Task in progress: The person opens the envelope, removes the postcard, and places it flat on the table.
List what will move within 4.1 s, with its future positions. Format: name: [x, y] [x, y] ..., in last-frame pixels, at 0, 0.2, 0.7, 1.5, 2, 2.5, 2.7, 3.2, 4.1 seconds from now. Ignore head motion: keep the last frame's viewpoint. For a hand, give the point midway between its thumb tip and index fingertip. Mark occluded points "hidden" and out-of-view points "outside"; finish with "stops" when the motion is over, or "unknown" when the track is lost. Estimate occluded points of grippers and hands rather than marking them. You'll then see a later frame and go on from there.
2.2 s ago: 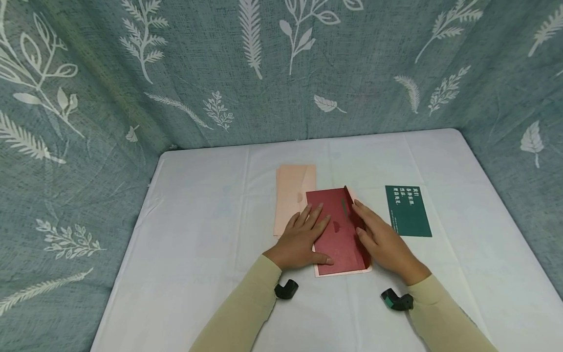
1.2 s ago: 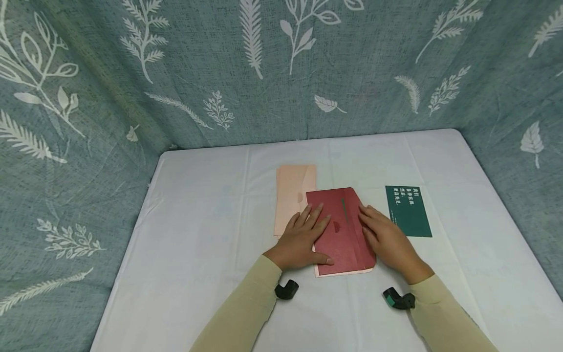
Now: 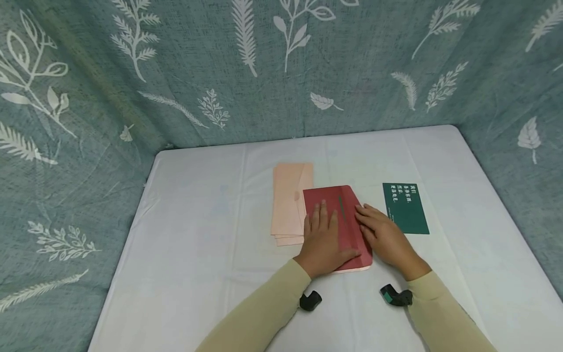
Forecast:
right hand: [344, 218] [345, 219] [344, 219] [344, 219] [344, 219] [342, 218] [340, 215] [332, 219] [332, 224]

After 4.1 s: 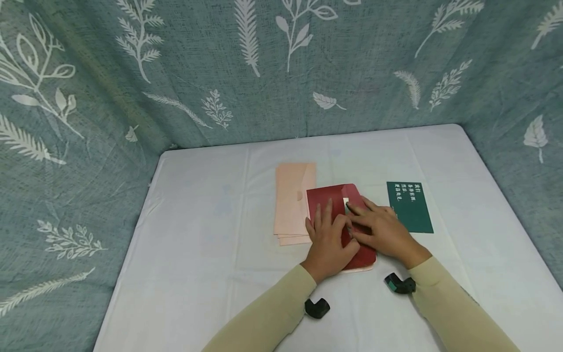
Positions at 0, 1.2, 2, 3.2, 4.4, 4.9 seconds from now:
green postcard with white text: [347, 210] [352, 220] [354, 221] [362, 223] [368, 221] [368, 220]
right hand: [335, 224] [337, 220] [337, 221] [357, 220] [386, 197] [377, 204]

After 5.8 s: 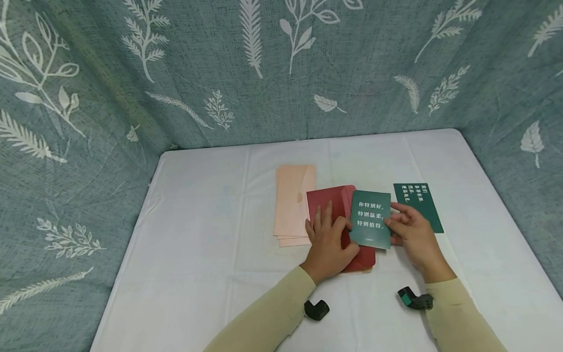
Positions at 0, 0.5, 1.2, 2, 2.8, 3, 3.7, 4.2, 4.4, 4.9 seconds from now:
green postcard with white text: [370, 219] [379, 215] [400, 210] [415, 205] stops
left hand: [338, 235] [338, 235] [338, 234] [338, 235] [338, 234] [338, 234] [338, 233] [337, 231] [335, 228] [316, 210]
right hand: [374, 209] [383, 206] [400, 202] [417, 195] [427, 197] [425, 196] [356, 213] [345, 221] stops

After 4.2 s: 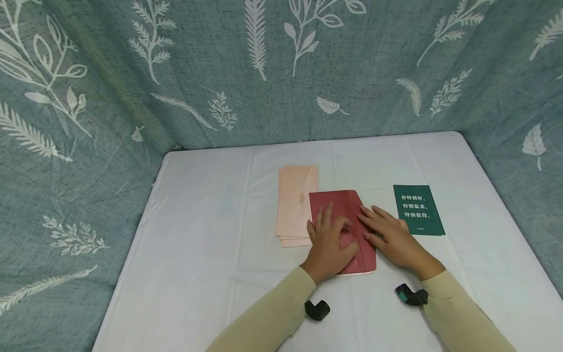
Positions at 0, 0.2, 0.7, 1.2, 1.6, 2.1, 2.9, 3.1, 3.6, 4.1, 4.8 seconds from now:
left hand: [338, 233] [337, 230] [318, 212] [278, 195] [258, 189] [256, 191] [254, 190] [255, 189] [256, 191] [258, 191] [274, 194]

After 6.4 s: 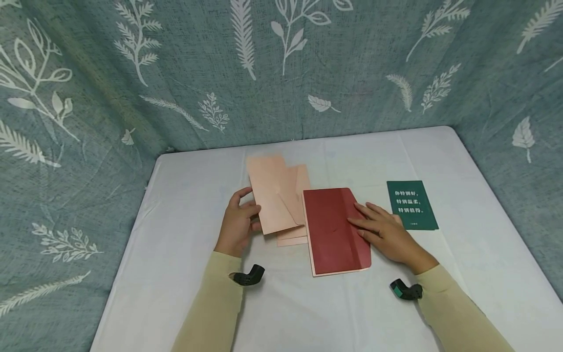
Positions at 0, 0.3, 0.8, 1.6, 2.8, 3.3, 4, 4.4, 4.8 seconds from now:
pale pink envelope: [274, 194] [282, 193] [303, 200] [327, 222] [330, 228] stops
left hand: [248, 195] [254, 196] [273, 202] [296, 220] [301, 223] [319, 235] [317, 237] unknown
right hand: [340, 224] [340, 224] [340, 223] [340, 223] [340, 223] [340, 223] [340, 221] [331, 225] [324, 232]

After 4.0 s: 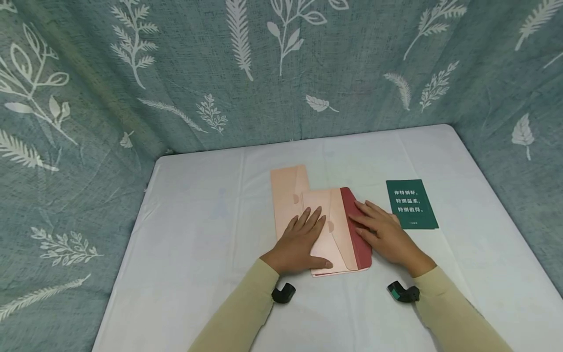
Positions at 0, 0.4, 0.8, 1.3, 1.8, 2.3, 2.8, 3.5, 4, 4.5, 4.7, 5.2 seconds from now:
right hand: [340, 221] [330, 224] [323, 232] stops

